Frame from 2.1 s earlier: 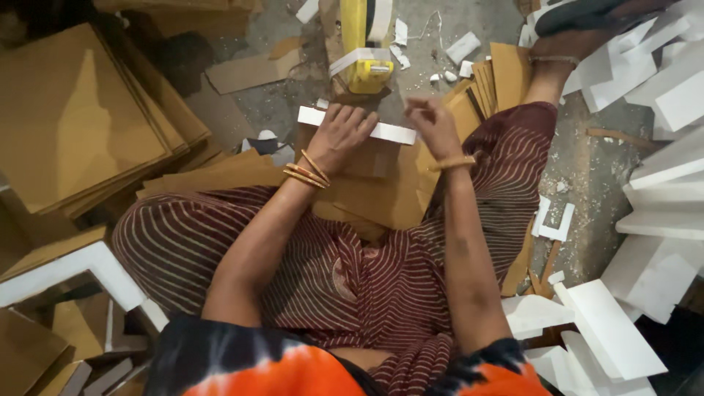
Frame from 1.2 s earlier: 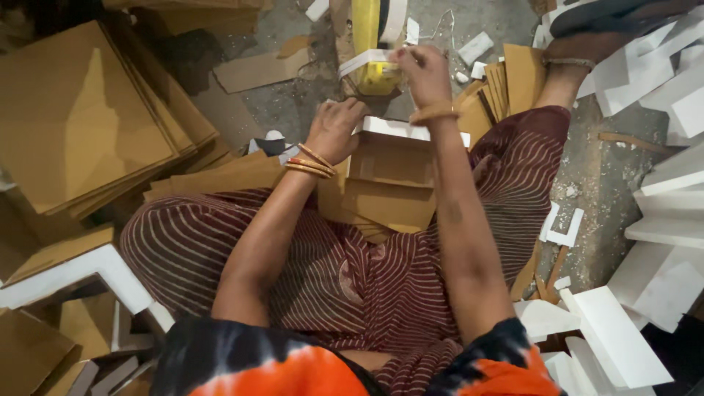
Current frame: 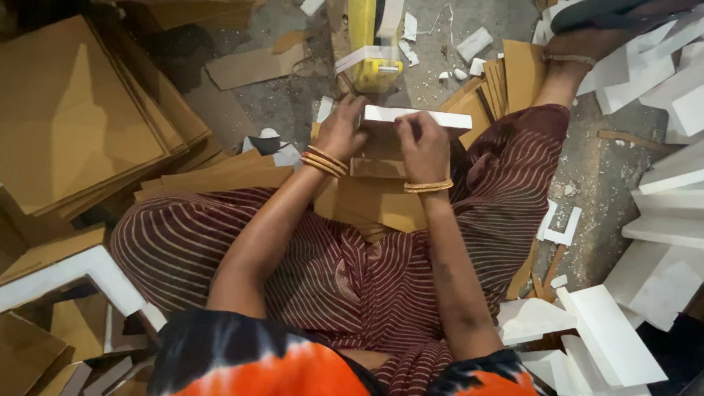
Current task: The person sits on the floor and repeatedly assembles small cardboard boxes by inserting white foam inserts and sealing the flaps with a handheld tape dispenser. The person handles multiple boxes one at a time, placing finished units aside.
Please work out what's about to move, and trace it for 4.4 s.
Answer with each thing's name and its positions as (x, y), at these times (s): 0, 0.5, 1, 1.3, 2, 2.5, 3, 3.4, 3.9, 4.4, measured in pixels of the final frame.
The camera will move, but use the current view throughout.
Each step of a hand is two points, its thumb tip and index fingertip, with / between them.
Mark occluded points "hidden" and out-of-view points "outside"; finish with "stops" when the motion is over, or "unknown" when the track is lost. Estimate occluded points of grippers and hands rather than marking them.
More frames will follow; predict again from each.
cardboard-covered white foam corner piece: (407, 139) (404, 147) (400, 160) (409, 157) (409, 157) (514, 122) hidden hidden hidden hidden
white L-shaped foam insert: (608, 332) (608, 332) (608, 332) (608, 332) (608, 332) (608, 332) (608, 332) (608, 332) (647, 324) (399, 214)
larger brown cardboard sheet: (372, 200) (372, 200) (372, 200) (372, 200) (372, 200) (372, 200) (372, 200) (372, 200) (401, 199) (385, 159)
left hand: (362, 135)/(363, 96) (354, 129)/(361, 111) (356, 136)/(368, 117) (365, 132)/(369, 117) (367, 143)/(365, 105) (367, 134)/(353, 112) (359, 180)/(362, 151) (364, 186)/(378, 147) (371, 181)/(391, 134) (350, 149)/(355, 111)
right hand: (400, 121)/(403, 119) (388, 104)/(389, 100) (417, 126)/(418, 120) (414, 154)/(424, 125) (422, 165)/(424, 131) (500, 156)/(510, 150) (369, 194)/(370, 176) (590, 294)/(602, 296) (553, 310)/(562, 304) (445, 209)/(440, 187)

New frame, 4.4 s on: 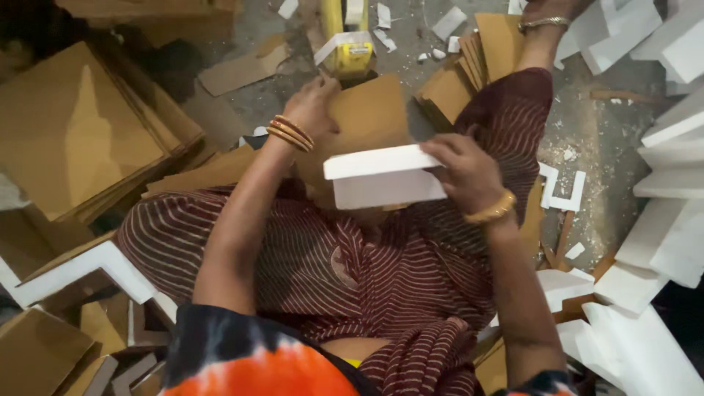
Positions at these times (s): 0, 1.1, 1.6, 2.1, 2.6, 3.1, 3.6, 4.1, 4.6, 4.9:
white L-shaped foam insert: (385, 176) (352, 129) (349, 127) (349, 126) (346, 126) (347, 124) (337, 128) (354, 111) (344, 120) (347, 125)
larger brown cardboard sheet: (361, 121) (361, 169) (359, 167) (357, 167) (355, 166) (353, 166) hidden hidden hidden hidden
small creased brown cardboard sheet: (531, 220) (531, 220) (531, 220) (528, 210) (526, 203) (478, 182) (389, 142) (350, 132) (341, 136) (347, 142)
left hand: (337, 127)/(336, 90) (351, 127)/(342, 104) (348, 122)/(339, 100) (348, 122)/(339, 103) (347, 121)/(338, 101) (344, 114)/(340, 99) (341, 108)/(341, 95) (343, 95)/(349, 81) (346, 108)/(342, 99) (339, 120)/(338, 107)
right hand: (431, 167)/(422, 145) (421, 132)/(433, 100) (515, 223)/(530, 222) (514, 209)/(524, 203) (519, 204)/(518, 197) (558, 217)/(562, 205) (403, 167)/(393, 153) (353, 162)/(339, 136) (337, 175)/(336, 141) (333, 175)/(338, 146)

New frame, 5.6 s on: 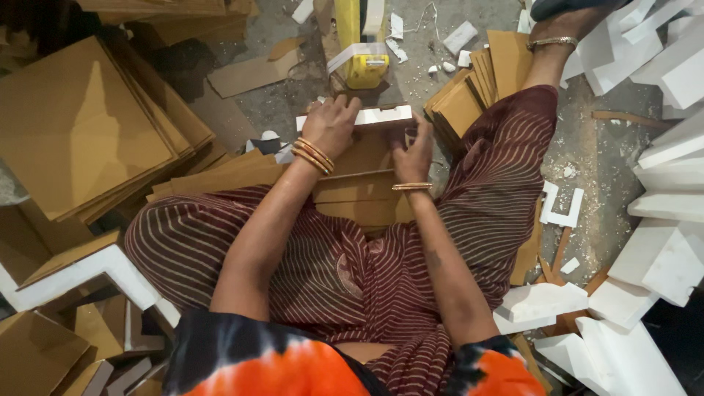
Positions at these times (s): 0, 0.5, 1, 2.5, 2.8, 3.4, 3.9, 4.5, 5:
white L-shaped foam insert: (356, 134) (357, 134) (357, 136) (338, 127) (340, 127) (342, 129) (346, 137) (354, 139) (392, 136)
small creased brown cardboard sheet: (357, 152) (357, 152) (358, 154) (344, 144) (346, 145) (348, 145) (352, 153) (358, 154) (388, 151)
left hand: (349, 129)/(352, 110) (350, 135)/(356, 105) (348, 133)/(357, 114) (337, 113)/(340, 101) (337, 115)/(343, 101) (338, 117)/(347, 99) (347, 123)/(354, 106) (353, 127)/(362, 112) (338, 120)/(343, 105)
right hand: (399, 147)/(414, 118) (391, 138)/(408, 121) (381, 137)/(403, 111) (383, 126)/(379, 128) (380, 128)/(378, 129) (401, 108)/(404, 104) (381, 98)/(378, 101) (398, 104)/(402, 97) (436, 122)/(430, 95)

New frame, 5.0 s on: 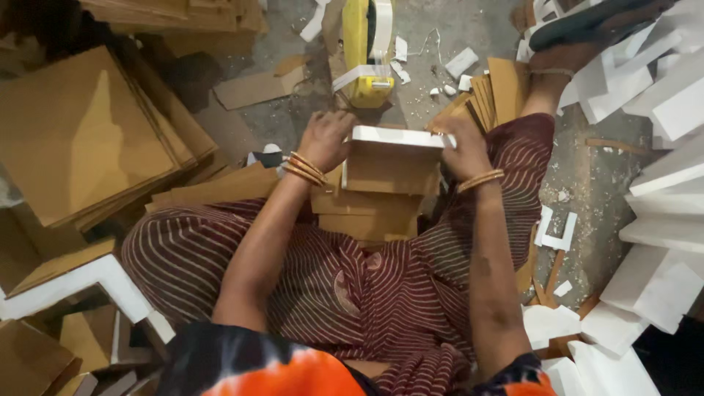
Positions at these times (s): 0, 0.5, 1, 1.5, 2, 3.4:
white L-shaped foam insert: (398, 154) (394, 154) (401, 148) (402, 147) (400, 154) (367, 140)
small creased brown cardboard sheet: (394, 168) (388, 168) (398, 164) (392, 163) (392, 167) (384, 152)
left hand: (345, 135)/(351, 121) (351, 139)/(355, 123) (364, 133)/(365, 114) (359, 142)/(361, 113) (353, 141)/(360, 124) (362, 139)/(369, 115)
right hand: (442, 142)/(437, 116) (395, 91)/(392, 92) (374, 149)/(370, 148) (394, 135)/(398, 137) (381, 114)/(379, 109) (395, 179)/(396, 170)

